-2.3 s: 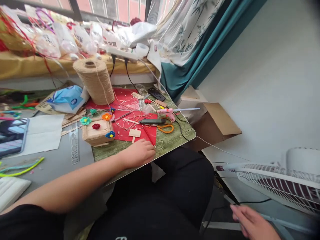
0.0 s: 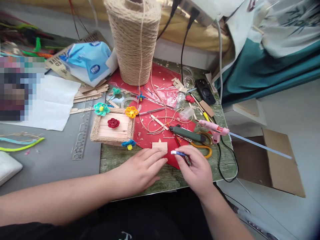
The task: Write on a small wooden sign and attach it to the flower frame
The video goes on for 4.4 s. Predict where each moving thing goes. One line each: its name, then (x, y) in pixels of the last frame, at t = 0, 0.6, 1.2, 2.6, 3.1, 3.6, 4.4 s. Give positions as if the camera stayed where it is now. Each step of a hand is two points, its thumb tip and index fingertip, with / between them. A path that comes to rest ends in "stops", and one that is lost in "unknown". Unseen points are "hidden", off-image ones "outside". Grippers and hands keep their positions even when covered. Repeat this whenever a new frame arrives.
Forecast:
small wooden sign: (160, 147) (154, 147) (153, 148) (151, 148) (152, 148) (157, 148) (161, 151)
blue and white eraser: (178, 153) (160, 148) (156, 146) (153, 145) (157, 147) (187, 146) (185, 145)
left hand: (159, 177)/(166, 162) (159, 178)/(164, 158) (157, 182)/(163, 158) (158, 182)/(162, 158) (158, 182)/(162, 157) (160, 184)/(168, 165) (156, 173)/(164, 154)
right hand: (175, 157)/(173, 153) (160, 148)/(156, 149) (156, 145)/(153, 149) (155, 146)/(156, 151) (156, 146)/(155, 150) (185, 148)/(187, 139) (188, 156)/(184, 149)

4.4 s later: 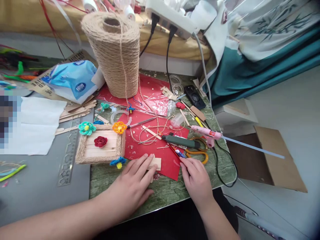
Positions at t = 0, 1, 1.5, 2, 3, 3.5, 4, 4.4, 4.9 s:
small wooden sign: (155, 164) (156, 170) (155, 165) (157, 164) (154, 165) (156, 164) (157, 164) (157, 164) (156, 172)
red pencil: (174, 151) (191, 182) (175, 162) (189, 166) (181, 173) (179, 175) (183, 175) (186, 165) (189, 166)
left hand: (152, 189)/(158, 168) (156, 221)/(165, 189) (152, 220)/(163, 181) (152, 219)/(163, 180) (151, 219)/(162, 182) (151, 218)/(163, 181) (152, 217)/(163, 181) (151, 217)/(163, 182) (148, 224)/(162, 189)
right hand: (184, 165)/(179, 159) (195, 183)/(182, 178) (158, 157)/(158, 155) (170, 153)/(165, 153) (158, 165)/(161, 164) (158, 169)/(160, 171) (161, 167)/(162, 168) (166, 162)/(167, 165) (172, 164)/(172, 161)

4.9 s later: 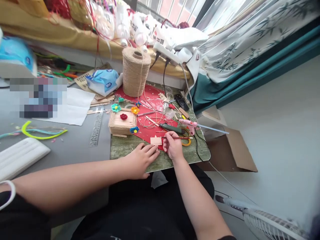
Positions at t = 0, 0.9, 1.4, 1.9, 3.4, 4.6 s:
red pencil: (178, 138) (174, 139) (172, 144) (170, 142) (173, 141) (172, 139)
left hand: (150, 174)/(160, 152) (149, 175)/(159, 152) (151, 173)/(159, 150) (152, 172)/(159, 149) (152, 170)/(159, 150) (151, 168)/(159, 150)
right hand: (168, 133)/(167, 135) (165, 133)/(162, 135) (158, 137)/(158, 137) (157, 138)/(157, 140) (159, 139)/(159, 138) (159, 137)/(157, 137)

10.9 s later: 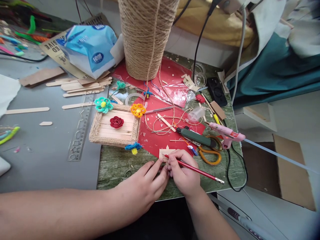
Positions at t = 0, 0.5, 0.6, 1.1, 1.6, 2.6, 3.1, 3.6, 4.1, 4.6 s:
blue and white eraser: (193, 150) (193, 150) (193, 150) (193, 150) (193, 150) (193, 150) (177, 158) (161, 153) (162, 154) (162, 151)
red pencil: (194, 169) (194, 168) (194, 169) (195, 169) (195, 170) (223, 191) (190, 186) (174, 176) (174, 174) (173, 171)
left hand: (159, 197)/(170, 175) (158, 197)/(171, 174) (158, 197)/(170, 174) (158, 197)/(170, 175) (158, 197)/(170, 175) (157, 202)/(170, 175) (156, 207)/(171, 177) (153, 205)/(169, 174) (153, 203)/(169, 174) (154, 200)/(169, 172)
right hand: (171, 157)/(169, 160) (171, 157)/(168, 160) (171, 157)/(168, 160) (171, 157)/(169, 161) (172, 157)/(170, 161) (199, 156)/(192, 153) (181, 161)/(175, 156) (165, 158)/(160, 156) stops

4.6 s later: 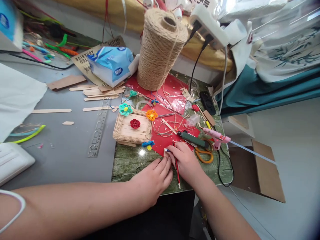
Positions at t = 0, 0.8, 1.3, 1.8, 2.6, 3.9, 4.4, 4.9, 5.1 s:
small wooden sign: (166, 153) (166, 154) (165, 153) (165, 154) (165, 152) (172, 154) (174, 154) (172, 160) (173, 161)
blue and white eraser: (167, 151) (168, 153) (165, 151) (168, 154) (165, 148) (196, 154) (196, 157) stops
red pencil: (177, 167) (178, 171) (174, 169) (177, 171) (174, 164) (200, 171) (184, 187) (183, 191) (187, 188)
left hand: (160, 195)/(173, 169) (159, 196)/(172, 169) (158, 199)/(173, 170) (157, 200)/(173, 170) (158, 198)/(173, 169) (172, 186)/(179, 182) (168, 181)/(172, 155) (154, 182)/(155, 178) (128, 200)/(128, 191)
right hand: (170, 155)/(167, 155) (169, 156)/(166, 157) (167, 155)/(166, 158) (167, 154)/(168, 159) (168, 153)/(167, 158) (194, 162)/(195, 153) (176, 169)/(174, 163) (178, 176)/(176, 172) (184, 176)/(182, 170)

